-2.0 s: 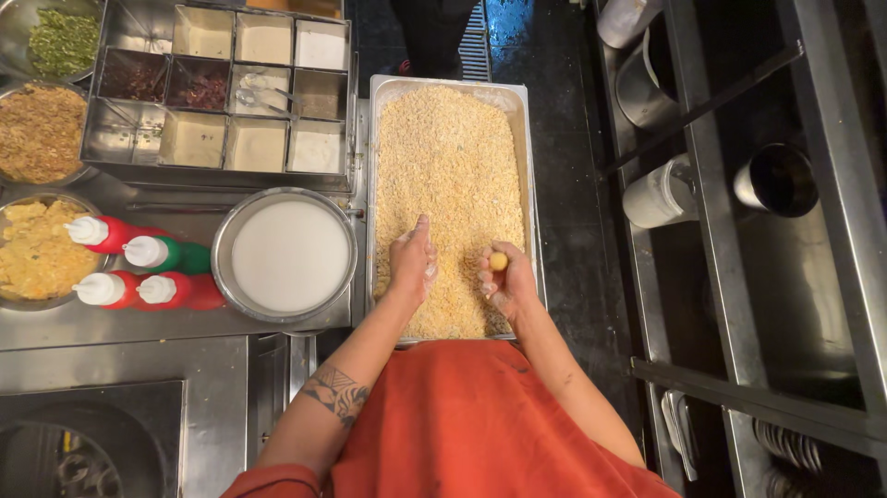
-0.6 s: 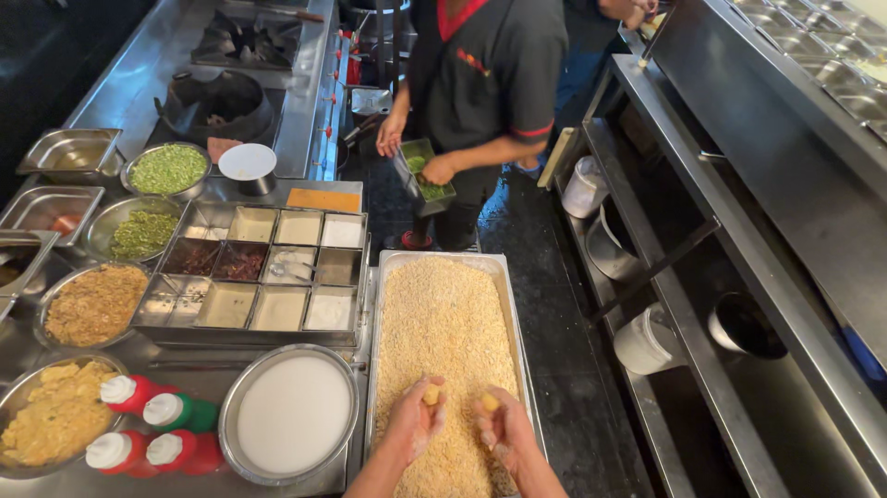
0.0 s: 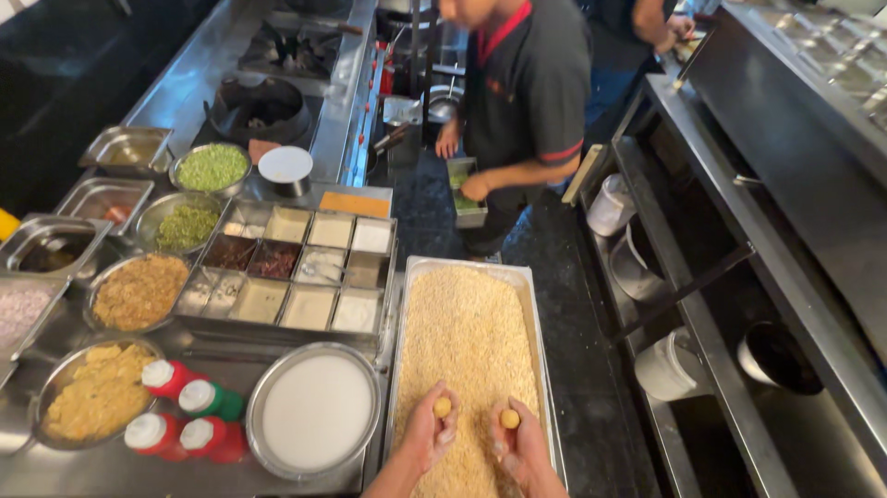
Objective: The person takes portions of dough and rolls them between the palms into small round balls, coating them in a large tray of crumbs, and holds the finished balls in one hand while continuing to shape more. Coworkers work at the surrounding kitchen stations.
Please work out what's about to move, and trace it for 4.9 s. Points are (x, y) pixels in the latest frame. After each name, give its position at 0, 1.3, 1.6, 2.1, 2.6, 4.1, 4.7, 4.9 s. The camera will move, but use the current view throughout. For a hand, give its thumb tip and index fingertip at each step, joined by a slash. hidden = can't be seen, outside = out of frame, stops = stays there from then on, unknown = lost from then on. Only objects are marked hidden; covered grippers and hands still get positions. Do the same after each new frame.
yellow crumb-coated dough ball: (442, 407) (435, 411) (441, 407) (436, 403) (431, 411) (417, 401) stops
yellow crumb-coated dough ball: (510, 418) (508, 425) (498, 420) (495, 419) (494, 423) (419, 385) stops
left hand: (443, 379)/(454, 398) (433, 374)/(442, 396) (437, 382)/(448, 400) (426, 376)/(442, 398) (428, 370)/(440, 394) (418, 372)/(429, 365) stops
right hand: (512, 397)/(502, 410) (502, 387)/(504, 408) (495, 390)/(500, 407) (498, 392)/(497, 409) (495, 390)/(496, 405) (486, 365)/(486, 386) (491, 379)/(482, 379) (496, 370)/(492, 387)

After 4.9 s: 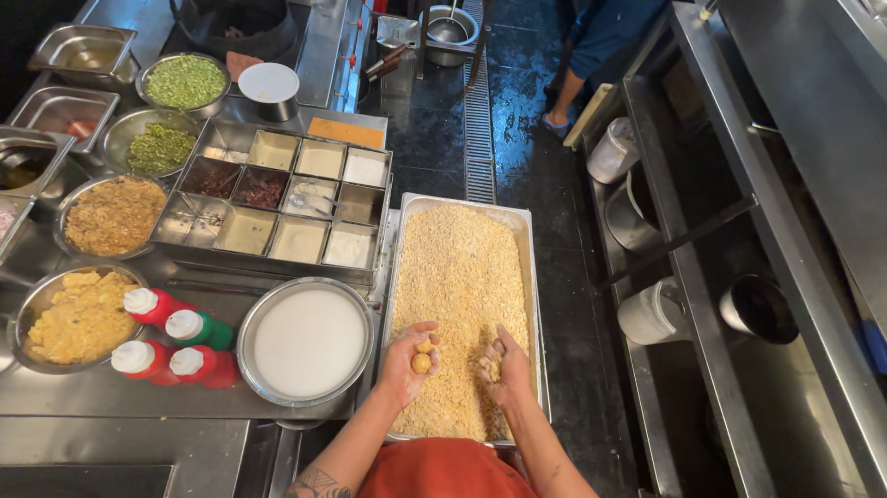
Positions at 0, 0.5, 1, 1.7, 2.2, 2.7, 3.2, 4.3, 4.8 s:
yellow crumb-coated dough ball: (420, 362) (423, 366) (422, 369) (420, 370) (423, 377) stops
left hand: (424, 332)/(435, 323) (426, 336)/(438, 326) (427, 337)/(437, 327) (423, 327)/(437, 327) (425, 332)/(441, 337) stops
right hand: (503, 325)/(499, 343) (480, 349)/(486, 343) (507, 330)/(508, 347) (497, 339)/(488, 342) (483, 345)/(481, 345) (489, 347)/(479, 354) (508, 345)/(513, 368) (507, 348)/(505, 356) (503, 347)/(498, 354)

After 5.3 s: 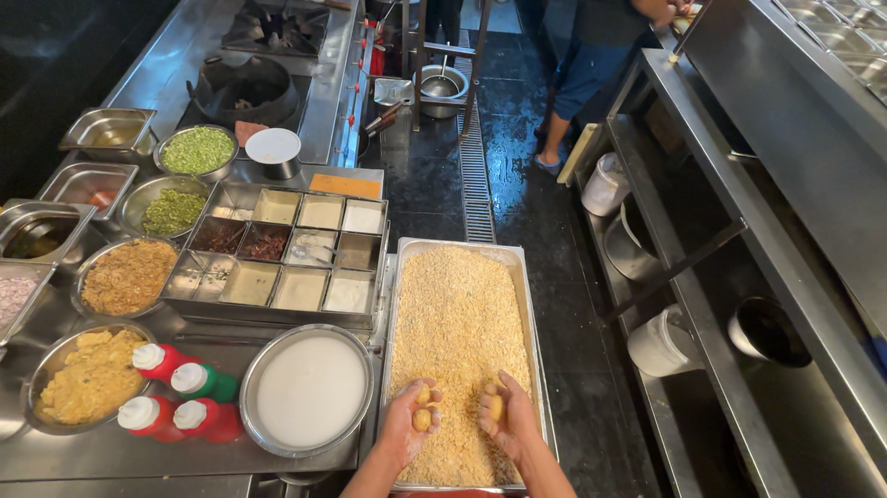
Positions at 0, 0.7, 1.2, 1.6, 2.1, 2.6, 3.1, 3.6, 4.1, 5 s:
yellow crumb-coated dough ball: (421, 419) (431, 411) (432, 411) (429, 408) (430, 407) (427, 404) (427, 381) (429, 404) (429, 409) (426, 418)
yellow crumb-coated dough ball: (423, 396) (428, 395) (427, 396) (423, 393) (425, 392) (421, 387) (424, 351) (426, 377) (426, 384) (423, 395)
yellow crumb-coated dough ball: (496, 407) (496, 389) (496, 398) (497, 406) (501, 396) (500, 390) (491, 394) (503, 400) (503, 396) (502, 390)
left hand: (419, 379)/(432, 380) (426, 382)/(430, 374) (427, 380)/(432, 375) (425, 378)/(432, 371) (427, 377)/(433, 370) (416, 365)/(430, 363) (419, 340)/(436, 335) (413, 358)/(438, 362) (415, 366)/(436, 372) (413, 375)/(433, 380)
right hand: (506, 377)/(501, 395) (504, 372)/(497, 376) (503, 371)/(515, 395) (497, 375)/(502, 391) (499, 377)/(493, 383) (496, 371)/(490, 374) (497, 367)/(501, 383) (507, 363)/(504, 381) (512, 365)/(500, 373) (502, 365)/(497, 372)

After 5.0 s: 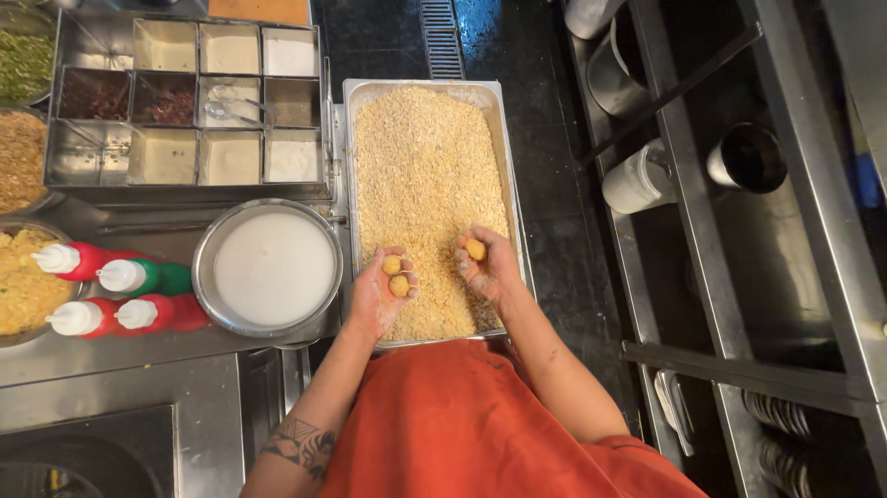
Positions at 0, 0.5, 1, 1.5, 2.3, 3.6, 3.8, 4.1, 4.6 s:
yellow crumb-coated dough ball: (399, 286) (400, 283) (400, 283) (404, 275) (412, 267) (413, 258) (407, 263) (401, 268) (399, 270)
yellow crumb-coated dough ball: (392, 264) (392, 262) (393, 263) (393, 258) (402, 251) (403, 238) (392, 246) (387, 252) (386, 253)
yellow crumb-coated dough ball: (475, 249) (479, 243) (476, 240) (476, 247) hidden (392, 263) (384, 270) (380, 275) (379, 276)
left hand: (379, 246)/(402, 248) (379, 245)/(403, 247) (379, 246)/(403, 247) (381, 243)/(400, 239) (392, 231)/(409, 229) (379, 245)/(409, 215) (370, 245)/(398, 223) (365, 247)/(393, 230) (363, 241)/(391, 232)
right hand: (475, 225)/(470, 232) (472, 216)/(470, 231) (475, 225)/(462, 234) (472, 227)/(468, 240) (459, 211)/(460, 228) (411, 291)/(414, 290) (451, 238)/(444, 252) (479, 214)/(474, 236) (468, 235)/(458, 231)

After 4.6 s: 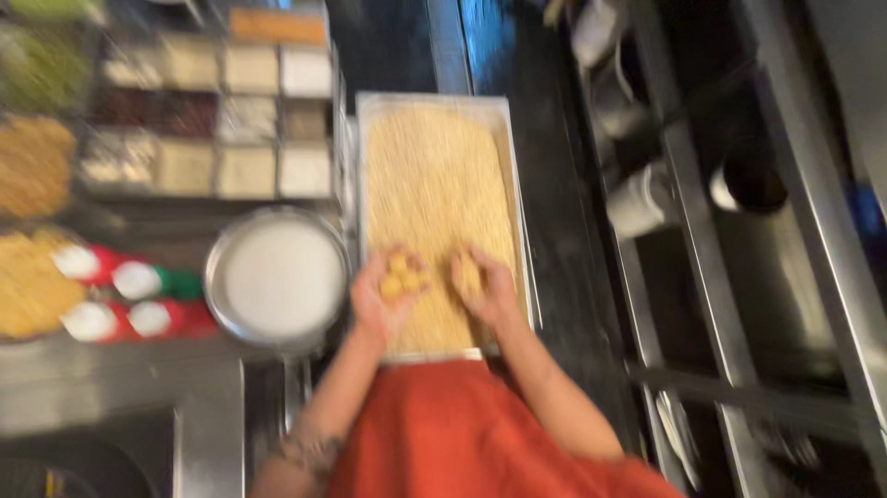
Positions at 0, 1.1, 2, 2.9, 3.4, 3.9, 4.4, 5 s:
yellow crumb-coated dough ball: (391, 286) (387, 271) stops
yellow crumb-coated dough ball: (470, 274) hidden (488, 250) hidden hidden hidden (483, 263) (480, 255)
left hand: (376, 251)/(404, 242) (372, 235)/(401, 227) stops
right hand: (478, 248)/(468, 243) (485, 228)/(493, 254) (498, 234)/(494, 260) (481, 233)/(481, 251) (482, 234)/(491, 256) (458, 277)/(455, 272) (477, 235)/(479, 245) (476, 236)/(465, 243)

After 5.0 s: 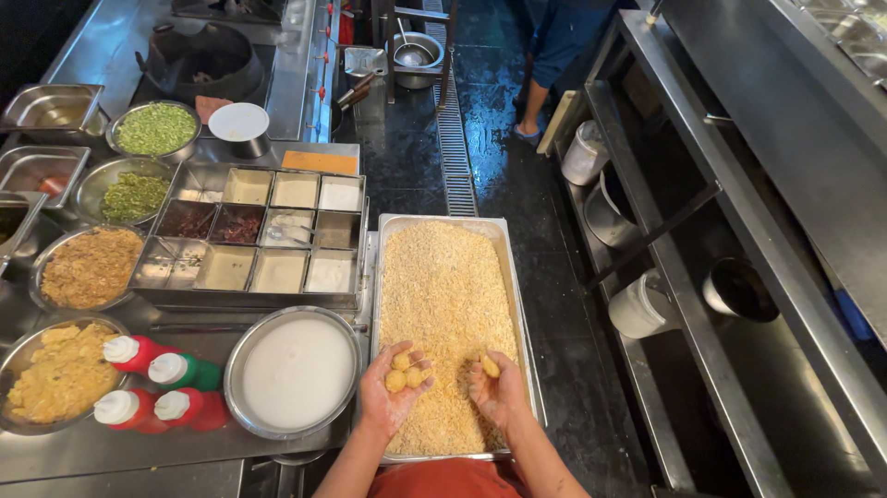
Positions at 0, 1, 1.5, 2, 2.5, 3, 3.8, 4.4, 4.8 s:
right hand: (485, 347)/(475, 352) (489, 344)/(499, 362) (482, 349)/(473, 353) (480, 360)/(479, 365) (498, 348)/(498, 365) (488, 351)/(482, 353) (495, 339)/(495, 356) (485, 342)/(489, 361) (485, 340)/(477, 346)

